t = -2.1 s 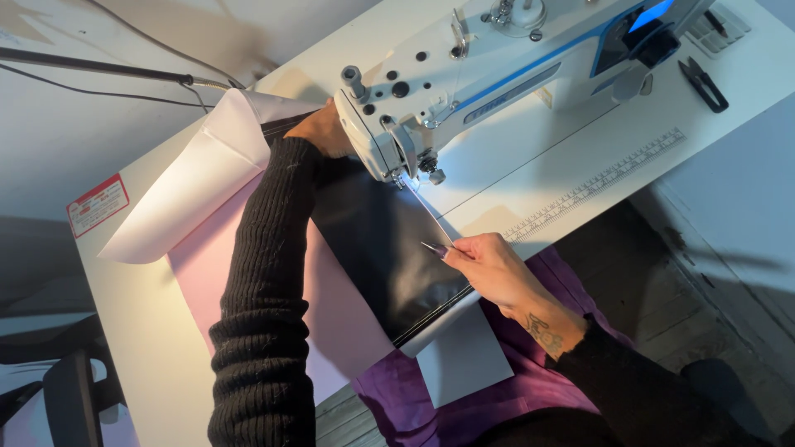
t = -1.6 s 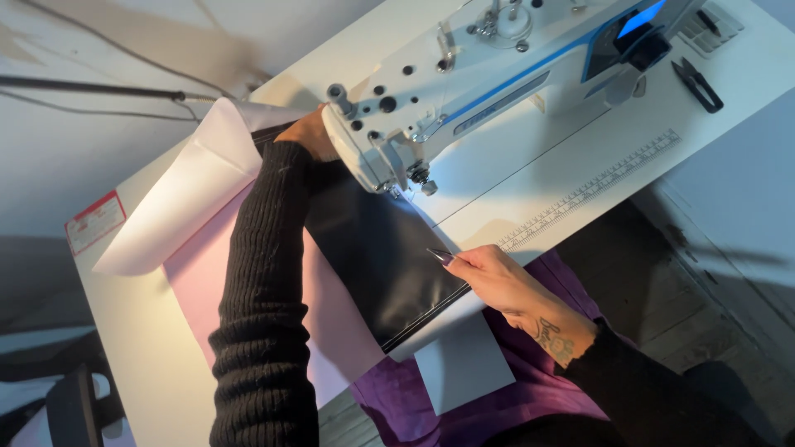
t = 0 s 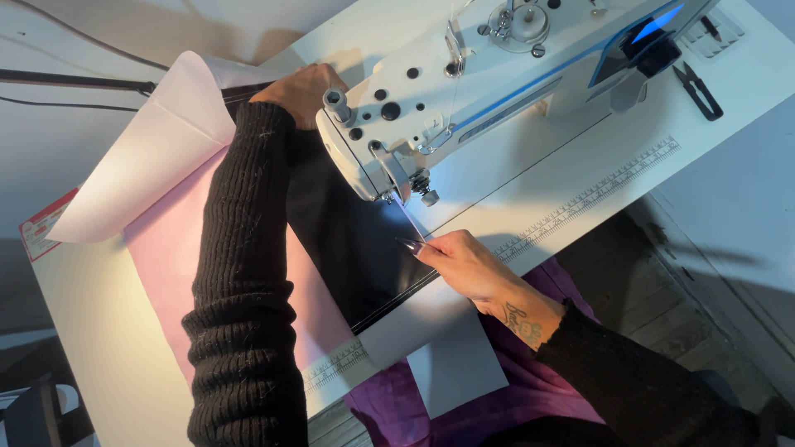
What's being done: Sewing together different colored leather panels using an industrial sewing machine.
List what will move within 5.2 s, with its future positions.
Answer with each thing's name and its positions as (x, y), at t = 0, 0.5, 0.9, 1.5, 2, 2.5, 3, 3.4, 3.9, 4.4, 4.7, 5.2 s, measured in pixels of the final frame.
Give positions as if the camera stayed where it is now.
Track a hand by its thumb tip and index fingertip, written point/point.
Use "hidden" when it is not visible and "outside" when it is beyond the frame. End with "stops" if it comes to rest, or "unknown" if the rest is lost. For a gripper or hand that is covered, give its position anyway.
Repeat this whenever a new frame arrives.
pink, black and white leather panel assembly: (311, 216) (309, 214) (302, 207) (304, 201) (303, 194) (298, 187) (295, 177) (293, 175) (291, 172) (293, 167) stops
left hand: (335, 111)/(350, 96) (333, 118)/(347, 104) (309, 109)/(341, 98) (330, 122)/(336, 104) (329, 125)/(332, 104) (326, 124)/(327, 103) (318, 114)/(319, 95) (312, 109)/(315, 90) (310, 105)/(312, 88) (307, 101)/(308, 85) stops
right hand: (424, 255)/(444, 275) (416, 248)/(437, 271) (430, 263)/(438, 284) (427, 259)/(440, 281) (425, 250)/(440, 270) (420, 243)/(437, 262) (414, 235)/(419, 251) (409, 228)/(407, 241) (406, 229)/(404, 243) (406, 222)/(411, 235) (404, 235)/(427, 265) (409, 237)/(413, 256)

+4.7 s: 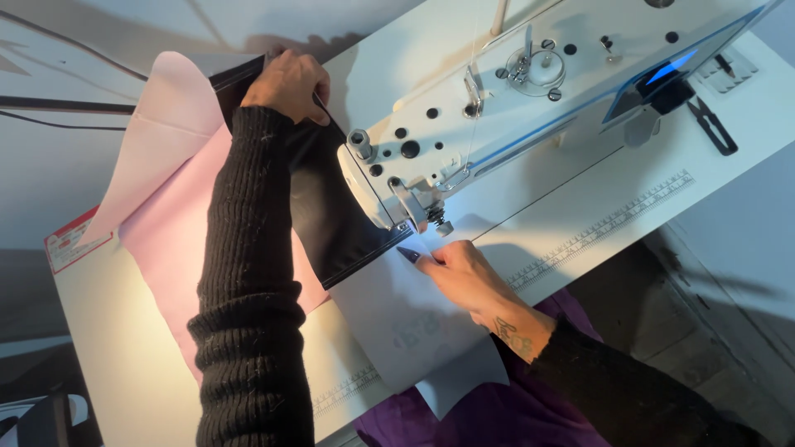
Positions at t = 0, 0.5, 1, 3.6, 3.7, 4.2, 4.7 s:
pink, black and white leather panel assembly: (303, 186) (304, 185) (307, 181) (316, 253) (316, 253) (298, 242) (298, 211)
right hand: (413, 259)/(435, 290) (418, 260)/(422, 279) (412, 260)/(423, 280) (597, 236)/(576, 273) (606, 247)/(584, 282) (606, 243)/(580, 279) (627, 239)/(584, 274)

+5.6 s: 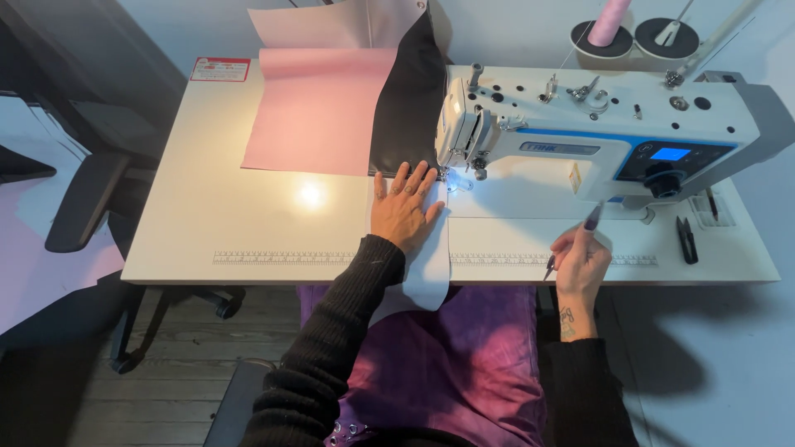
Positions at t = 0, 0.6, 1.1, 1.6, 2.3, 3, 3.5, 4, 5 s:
left hand: (440, 203)/(433, 169) (440, 202)/(432, 167) (440, 205)/(433, 168) (444, 208)/(437, 171) (441, 207)/(431, 170) (442, 210)/(434, 174) (441, 210)/(430, 173) (447, 215)/(435, 177) (336, 196)/(330, 172)
right hand: (595, 220)/(551, 251) (591, 217)/(550, 249) (592, 219)/(550, 249) (608, 231)/(638, 217) (611, 224)/(619, 220) (614, 232)/(623, 215) (619, 239)/(657, 208) (568, 280)/(553, 266) (527, 321)/(496, 318)

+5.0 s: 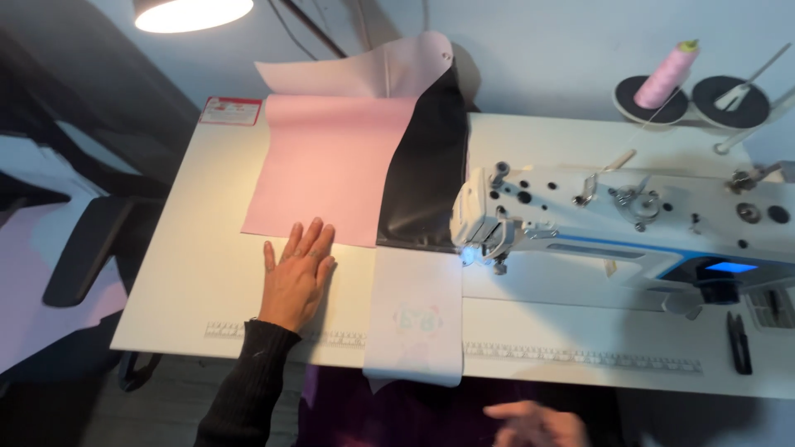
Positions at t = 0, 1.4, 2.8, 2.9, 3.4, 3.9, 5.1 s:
pink, black and white leather panel assembly: (386, 180) (398, 181) (383, 185) (383, 184) (363, 245) (358, 220) (365, 209)
left hand: (332, 260)/(328, 229) (357, 264)/(361, 238) (353, 251)/(360, 223) (358, 264)/(362, 231) (379, 337)/(373, 297) (344, 272)/(367, 257) (401, 274)/(407, 264)
right hand: (538, 426)/(503, 410) (611, 350)/(587, 327) (448, 346)/(439, 349) (447, 342)/(434, 336) (481, 324)/(467, 316) (466, 287)/(464, 290) (466, 278)/(466, 289)

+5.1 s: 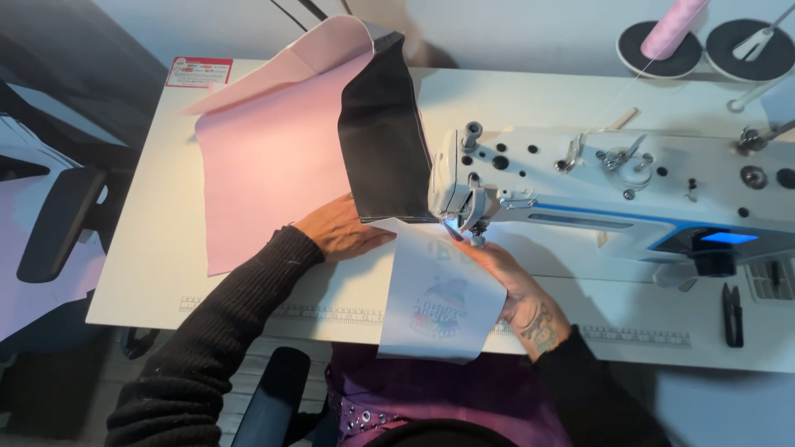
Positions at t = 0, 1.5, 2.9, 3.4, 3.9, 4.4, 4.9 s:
pink, black and white leather panel assembly: (348, 174) (309, 217) (333, 232) (334, 218) (332, 232) (317, 220) (315, 253)
left hand: (385, 242)/(392, 231) (393, 253)/(409, 240) (393, 279)/(389, 266) (398, 275)/(390, 266) (398, 283)/(390, 275) (370, 274)/(363, 272) (400, 307)/(404, 279)
right hand: (450, 245)/(452, 256) (483, 284)/(460, 271) (706, 376)/(689, 352) unknown

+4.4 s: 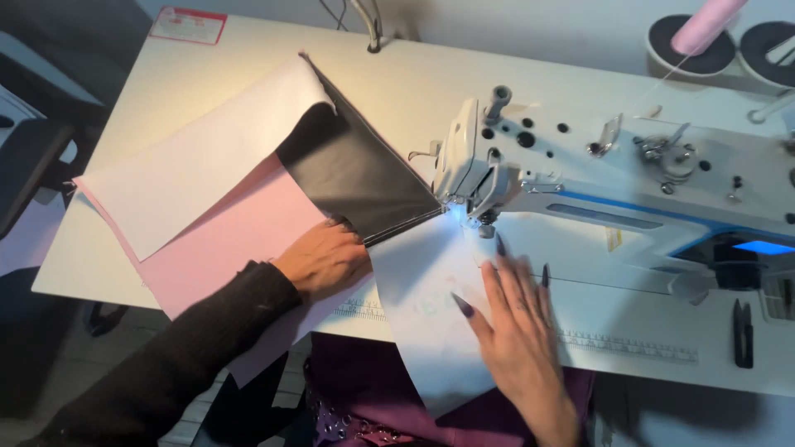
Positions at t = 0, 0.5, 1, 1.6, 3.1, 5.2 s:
pink, black and white leather panel assembly: (313, 209) (309, 243) (308, 261) (330, 243) (323, 251) (312, 231)
left hand: (364, 269)/(356, 268) (395, 307)/(402, 278) (394, 287)/(389, 285) (414, 256)/(421, 243) (405, 270)/(408, 271) (378, 280)/(361, 280)
right hand: (472, 324)/(492, 272) (466, 316)/(457, 278) (460, 274)/(476, 238) (478, 251)/(477, 244) (476, 278)/(469, 282) (691, 384)/(676, 360)

